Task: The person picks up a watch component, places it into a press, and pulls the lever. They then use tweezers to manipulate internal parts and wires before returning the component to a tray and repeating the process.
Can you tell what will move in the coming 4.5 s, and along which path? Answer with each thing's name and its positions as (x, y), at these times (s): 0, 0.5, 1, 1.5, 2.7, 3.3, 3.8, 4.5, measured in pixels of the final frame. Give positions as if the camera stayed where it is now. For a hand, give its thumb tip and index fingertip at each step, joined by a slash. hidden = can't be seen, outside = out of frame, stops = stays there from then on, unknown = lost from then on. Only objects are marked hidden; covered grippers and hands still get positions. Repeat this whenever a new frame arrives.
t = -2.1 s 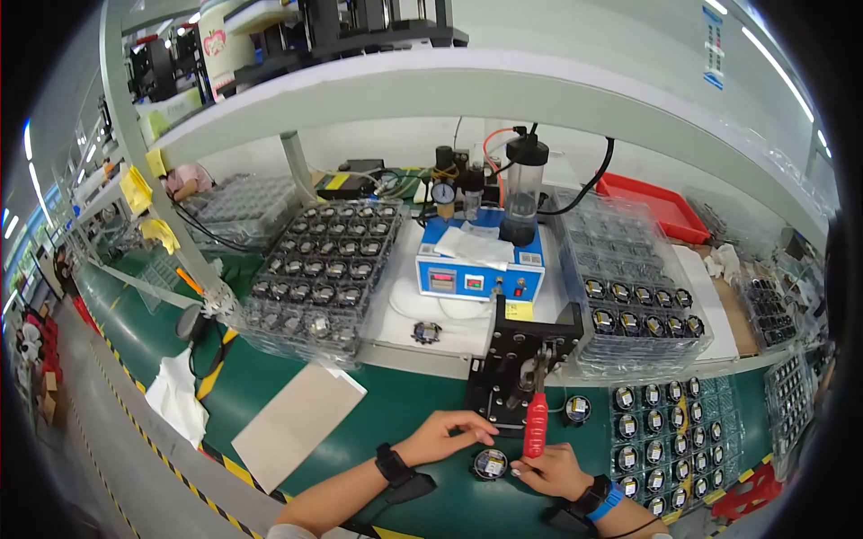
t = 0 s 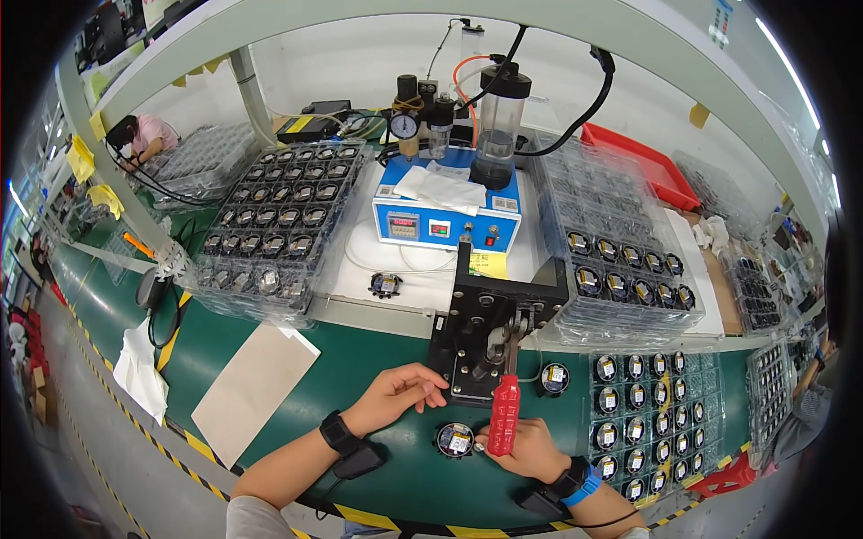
red press lever: (503, 414) (503, 414) (503, 414) (503, 414) (512, 394) (517, 397) (514, 400) (542, 220)
metal tweezers: (480, 443) (480, 442) (480, 442) (495, 438) (489, 439) (499, 448) (493, 457) (506, 162)
left hand: (431, 384)/(444, 387) (430, 384)/(443, 387) (431, 385)/(444, 387) (446, 440)/(462, 409) (453, 451)/(470, 415) (456, 451)/(472, 415) (453, 452)/(469, 417) (445, 456)/(464, 418)
right hand: (481, 442)/(486, 438) (479, 442)/(487, 438) (480, 442)/(487, 440) (490, 436)/(491, 432) (500, 380)/(518, 394) (510, 382)/(526, 400) (506, 389)/(525, 409) (493, 148)/(532, 182)

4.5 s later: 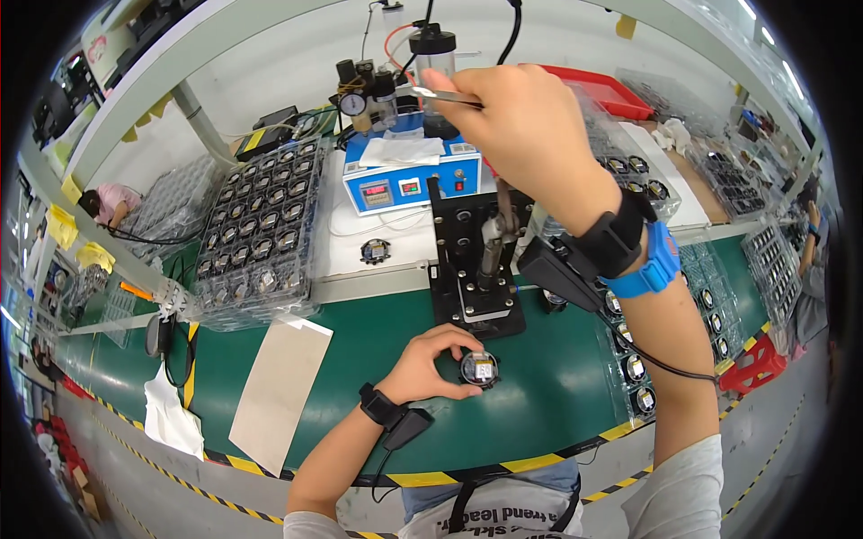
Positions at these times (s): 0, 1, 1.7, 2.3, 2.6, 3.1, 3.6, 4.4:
red press lever: (488, 135) (476, 150) (529, 258) (500, 286) (506, 305) stops
metal tweezers: (442, 96) (410, 97) (559, 300) (542, 363) hidden hidden hidden hidden
round black watch component: (479, 368) (469, 319) (435, 312) (440, 303) (460, 312) (492, 328) (510, 329) (516, 337)
left hand: (476, 396)/(482, 353) (483, 334)/(456, 302) (455, 320)/(439, 307) (436, 301)/(439, 284) (454, 315)/(457, 299) (483, 340)/(483, 327) (490, 346)/(491, 339) (490, 348)/(493, 338)
right hand: (427, 87)/(470, 107) (418, 81)/(451, 109) (515, 219)/(513, 197) (517, 324)/(505, 297) (540, 337)/(541, 312) (496, 338)/(499, 317) (500, 342)/(514, 332) (500, 342)/(511, 326)

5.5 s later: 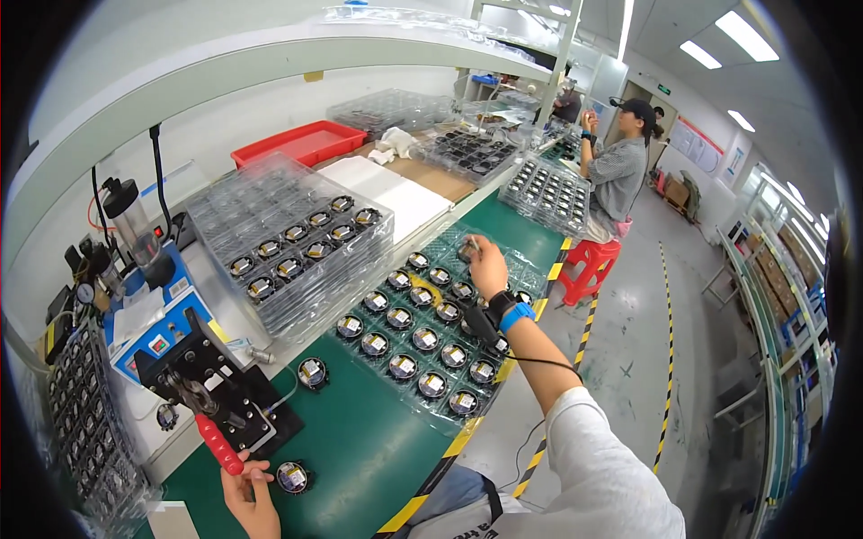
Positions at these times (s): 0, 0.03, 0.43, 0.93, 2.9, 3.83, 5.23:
round black watch component: (468, 251) (461, 254) (451, 259) (451, 259) (448, 262) (450, 258) (452, 251)
left hand: (253, 473)/(243, 456) (253, 473)/(242, 456) (254, 472)/(244, 456) (249, 470)/(238, 455) (245, 470)/(240, 457) (249, 471)/(244, 460) (318, 487)/(290, 454)
right hand: (469, 252)/(466, 239) (468, 252)/(464, 239) (455, 263)/(451, 246) (453, 264)/(459, 248) (456, 266)/(453, 259) (454, 265)/(460, 247) (461, 257)/(468, 257)

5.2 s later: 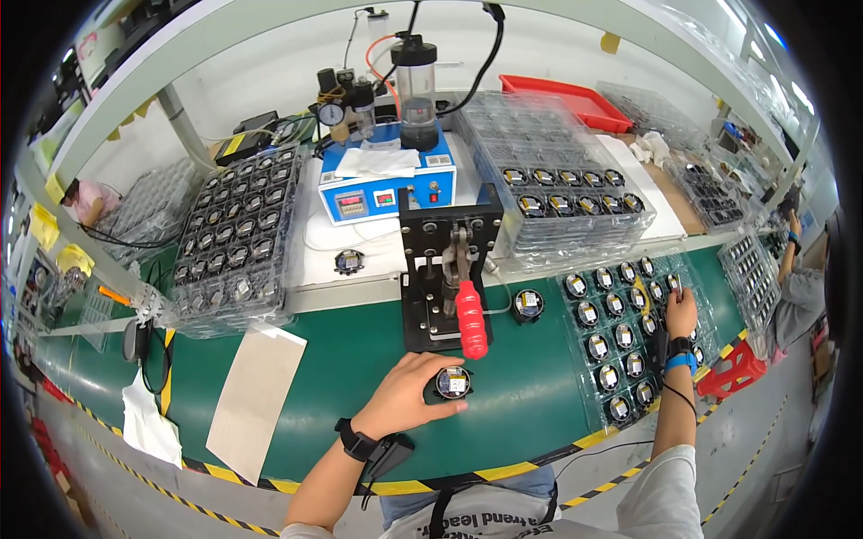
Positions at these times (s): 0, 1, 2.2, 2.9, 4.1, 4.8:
red press lever: (471, 321) (466, 325) (460, 152) (451, 201) (472, 332) (472, 332)
metal tweezers: (677, 287) (480, 383) (373, 117) hidden hidden hidden
round black watch component: (453, 383) (453, 384) (440, 333) (400, 343) (420, 362) (426, 375)
left hand: (461, 407)/(459, 364) (456, 409)/(452, 367) (447, 350)/(424, 310) (423, 355)/(407, 329) (420, 357)/(423, 340) (421, 363)/(427, 356)
right hand: (674, 291)/(678, 295) (447, 317)/(468, 315) (415, 120)/(438, 134) (409, 205)/(449, 210) (437, 379)/(437, 347) (434, 386)/(436, 356)

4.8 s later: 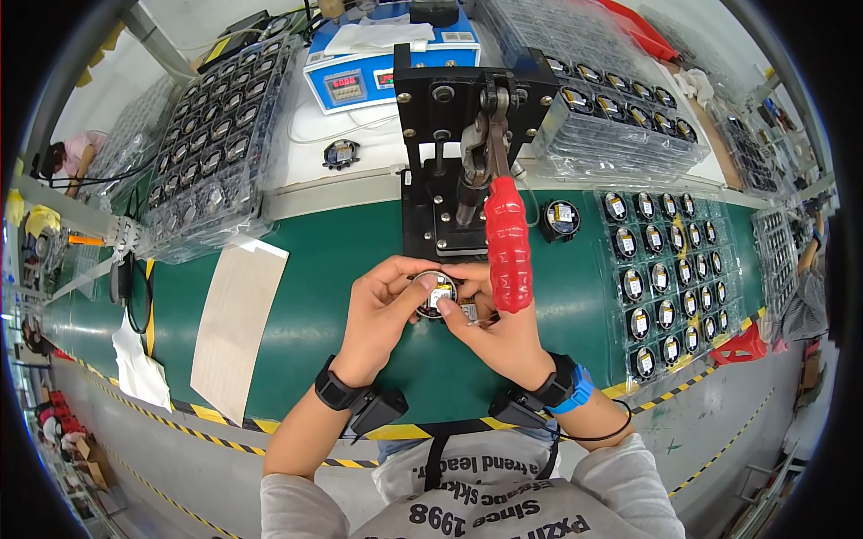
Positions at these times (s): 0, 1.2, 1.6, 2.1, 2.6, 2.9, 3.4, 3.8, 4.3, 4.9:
metal tweezers: hidden (477, 332) (474, 339) (476, 329) (478, 320) (471, 316) (476, 329) (469, 327) (460, 323) (676, 273)
round black watch component: (434, 294) (432, 300) (429, 301) (436, 296) (442, 290) (443, 285) (439, 289) (436, 285) (447, 297) (659, 218)
left hand: (428, 278)/(436, 270) (429, 287)/(434, 277) (428, 287)/(432, 279) (429, 281)/(437, 269) (434, 281)/(441, 264) (437, 287)/(437, 262) (439, 291)/(438, 273) (438, 288)/(436, 266) (424, 292)/(419, 269) (388, 262)/(382, 240)
right hand: (443, 309)/(448, 270) (442, 315)/(445, 276) (439, 318)/(445, 276) (445, 313)/(449, 270) (453, 304)/(455, 268) (457, 290)/(458, 261) (453, 299)/(455, 274) (457, 298)/(457, 268) (447, 301)/(448, 276) (667, 239)/(680, 221)

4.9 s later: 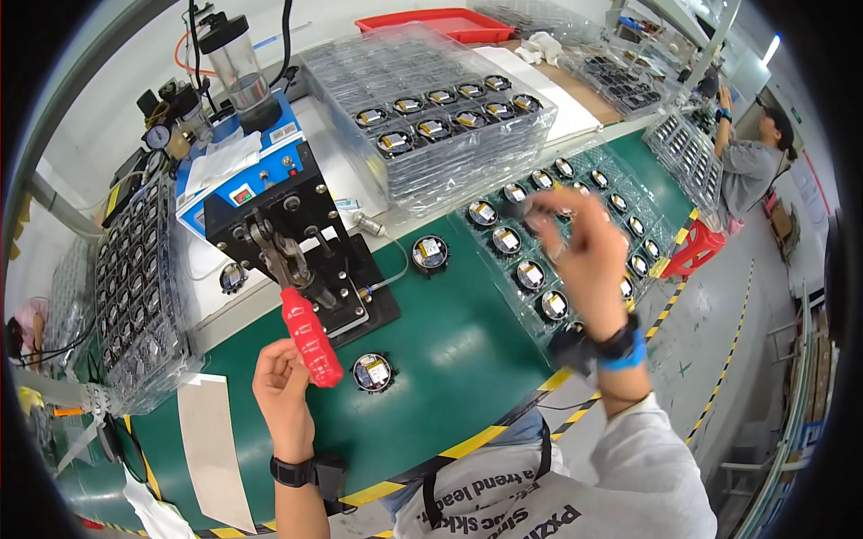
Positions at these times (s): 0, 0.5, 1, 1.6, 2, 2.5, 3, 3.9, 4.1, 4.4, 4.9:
red press lever: (311, 338) (311, 338) (311, 338) (311, 338) (311, 338) (311, 338) (345, 320) (340, 273) (258, 131) (252, 130) (258, 137)
metal tweezers: (561, 248) (601, 155) (593, 154) (588, 156) (596, 187) (590, 504) (385, 412) (333, 393) (189, 173) (170, 126) (177, 112)
round black watch component: (516, 209) (589, 153) (586, 160) (584, 162) stops
round black watch component: (372, 372) (372, 372) (372, 372) (372, 372) (372, 372) (372, 372) (372, 372) (370, 376) (339, 354) (351, 322) (347, 319)
left hand: (302, 356)/(292, 338) (301, 348)/(295, 337) (299, 348)/(296, 338) (301, 345)/(298, 336) (310, 344)/(306, 330) (320, 343)/(319, 329) (359, 379)/(351, 348) (382, 399)/(362, 358) (364, 380)/(339, 341) (363, 335)/(331, 304) (358, 330)/(331, 302)
right hand: (539, 221)/(542, 198) (592, 150)/(598, 148) (587, 157)/(595, 154) (584, 163)/(585, 157) (602, 150)/(601, 136) (546, 330)/(572, 355) (319, 374)/(321, 337) (218, 307)/(275, 270) (156, 184)/(207, 150) (155, 133)/(207, 124) (176, 131)/(201, 101)

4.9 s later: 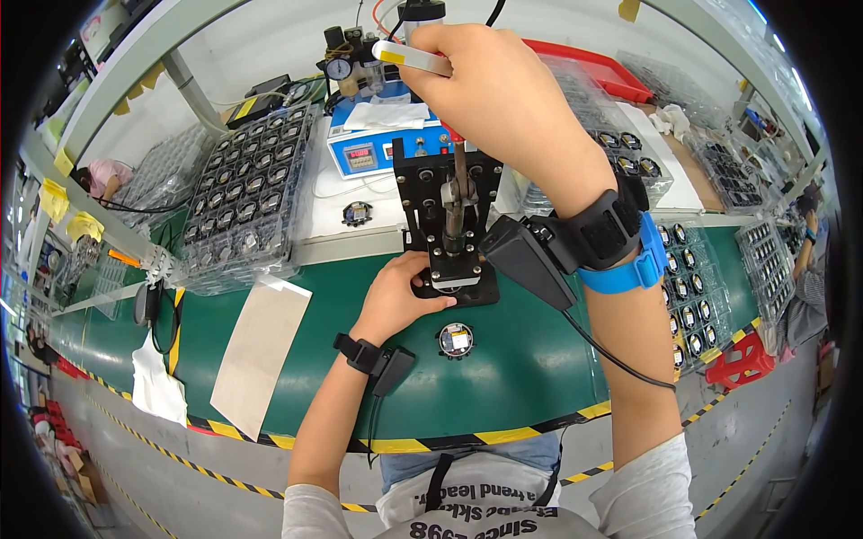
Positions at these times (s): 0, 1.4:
red press lever: (453, 108) (457, 231)
metal tweezers: (411, 58) (446, 339)
round black watch component: (448, 286) (402, 282)
left hand: (451, 299)/(437, 268) (424, 292)/(416, 265)
right hand: (409, 72)/(430, 61) (412, 288)/(433, 276)

